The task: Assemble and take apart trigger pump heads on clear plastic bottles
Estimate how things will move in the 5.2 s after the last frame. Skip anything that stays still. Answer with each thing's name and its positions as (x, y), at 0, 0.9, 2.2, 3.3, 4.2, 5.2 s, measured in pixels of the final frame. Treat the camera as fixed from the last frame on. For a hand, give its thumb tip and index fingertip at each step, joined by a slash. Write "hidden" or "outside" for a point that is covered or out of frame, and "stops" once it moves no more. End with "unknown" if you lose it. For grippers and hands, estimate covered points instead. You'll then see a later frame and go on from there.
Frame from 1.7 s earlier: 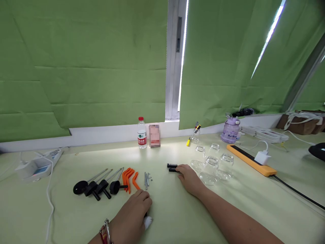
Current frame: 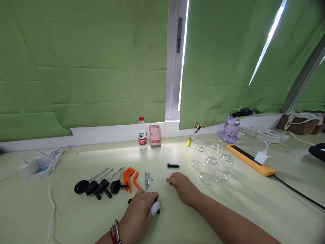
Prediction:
small metal spring: (171, 183) hidden hidden hidden (161, 195) hidden
left hand: (157, 201)/(159, 208) (157, 203)/(162, 203) (158, 211)/(169, 200) (157, 208)/(164, 195) (159, 207)/(163, 195) (159, 208)/(163, 192)
right hand: (173, 183)/(165, 183) (175, 183)/(171, 182) (176, 185)/(171, 185) (176, 186)/(174, 188) (164, 194)/(162, 197) (170, 181)/(168, 185)

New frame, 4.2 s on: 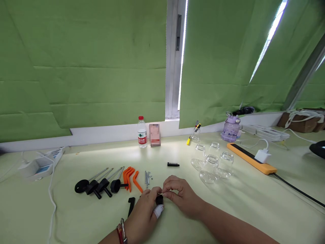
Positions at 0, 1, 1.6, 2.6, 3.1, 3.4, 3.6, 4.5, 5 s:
black plastic pump body: (159, 201) (160, 201) (160, 201) (160, 202) (158, 203) (160, 215) (160, 214) (147, 209) (146, 211)
small metal spring: (161, 194) hidden (170, 181) (160, 194) hidden hidden hidden hidden hidden
left hand: (159, 206)/(163, 194) (159, 207)/(163, 191) (159, 207)/(163, 192) (159, 207)/(164, 191) (160, 207)/(165, 194) (160, 205)/(160, 206) (156, 203)/(158, 207) (140, 198)/(145, 202) (143, 195)/(144, 198)
right hand: (164, 193)/(162, 196) (170, 180)/(168, 184) (175, 183)/(167, 178) (166, 197)/(160, 195) (165, 202)/(161, 205) (165, 203)/(161, 204) (165, 205)/(160, 203) (160, 221)/(149, 215) (160, 220)/(147, 214)

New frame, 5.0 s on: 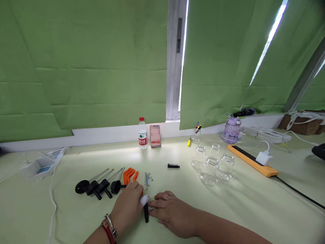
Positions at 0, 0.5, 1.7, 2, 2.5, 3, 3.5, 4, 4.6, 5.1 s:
black plastic pump body: (146, 212) (145, 213) (141, 217) (141, 217) hidden hidden hidden hidden hidden hidden
black plastic pump body: (174, 166) (174, 166) (173, 168) (173, 172) (164, 193) (157, 201) stops
small metal spring: hidden hidden hidden (171, 168) (170, 173) (169, 178) (167, 183) (168, 186) stops
left hand: (143, 196)/(144, 199) (142, 200)/(144, 197) (141, 198)/(144, 201) (143, 197)/(146, 197) (153, 209)/(163, 196) (155, 200)/(162, 197) (155, 200)/(163, 196) (156, 200)/(163, 196) (157, 201)/(164, 199) (157, 202)/(164, 200)
right hand: (160, 222)/(147, 215) (159, 222)/(146, 214) (176, 170)/(172, 168) (175, 174)/(172, 173) (169, 195)/(165, 193) (169, 182)/(165, 177) (169, 183)/(163, 181) (169, 184)/(164, 183) (171, 186)/(165, 186) (171, 187)/(167, 187)

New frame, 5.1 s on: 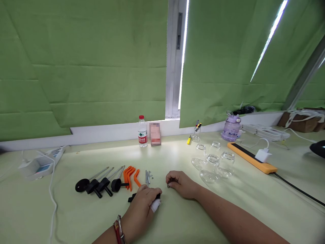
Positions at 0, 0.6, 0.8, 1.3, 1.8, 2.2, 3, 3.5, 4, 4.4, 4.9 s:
small metal spring: (169, 186) (168, 186) (168, 186) (169, 183) (170, 179) hidden hidden hidden hidden hidden (169, 181)
right hand: (171, 184)/(167, 184) (171, 185)/(166, 185) (171, 185)/(166, 184) (170, 180)/(165, 177) (172, 182)/(167, 180) (168, 189)/(166, 191) (166, 185)/(163, 188) (162, 193)/(159, 195) (162, 194)/(159, 197) (162, 195)/(159, 197) (172, 183)/(166, 180)

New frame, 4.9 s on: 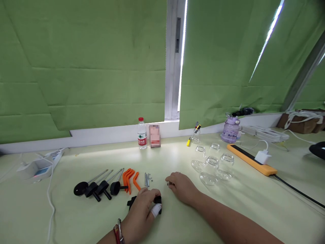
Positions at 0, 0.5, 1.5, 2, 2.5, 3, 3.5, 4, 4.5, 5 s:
black plastic pump body: hidden hidden hidden hidden (141, 208) (141, 208) (155, 208) (157, 208) (157, 209) (156, 205)
black plastic pump body: (158, 201) (158, 202) (158, 202) (158, 202) (165, 205) (166, 206) (165, 207) (165, 207) (163, 207) (163, 204)
left hand: (158, 204)/(162, 203) (158, 205)/(163, 202) (158, 206)/(164, 203) (159, 205)/(163, 203) (144, 226)/(149, 196) (152, 229)/(155, 202) (166, 224)/(164, 191) (166, 222)/(167, 189) (166, 225)/(165, 189) (165, 213)/(161, 182)
right hand: (172, 186)/(166, 183) (169, 181)/(164, 180) (164, 198)/(158, 197) (163, 205)/(161, 206) (163, 194)/(164, 193) (164, 194)/(164, 195) (165, 195)/(164, 196) (166, 196)/(165, 197) (163, 198)/(164, 196) (165, 192)/(163, 195)

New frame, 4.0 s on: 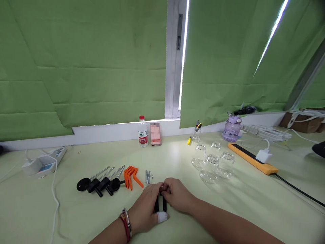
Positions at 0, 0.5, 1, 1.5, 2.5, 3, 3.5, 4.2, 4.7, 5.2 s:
black plastic pump body: (157, 204) (157, 205) (156, 201) (149, 211) hidden hidden hidden hidden hidden (172, 169)
black plastic pump body: (165, 203) (163, 203) (162, 200) (157, 213) hidden hidden hidden hidden hidden (176, 169)
left hand: (165, 218)/(167, 186) (166, 220)/(165, 186) (165, 209)/(161, 179) (149, 185)/(149, 172) (149, 185)/(149, 172) (149, 185)/(150, 173) (149, 186)/(151, 173) (150, 185)/(151, 173) (150, 186)/(152, 173) (157, 199)/(159, 175)
right hand: (166, 193)/(165, 194) (163, 194)/(164, 193) (165, 189)/(163, 192) (149, 224)/(143, 197) unknown

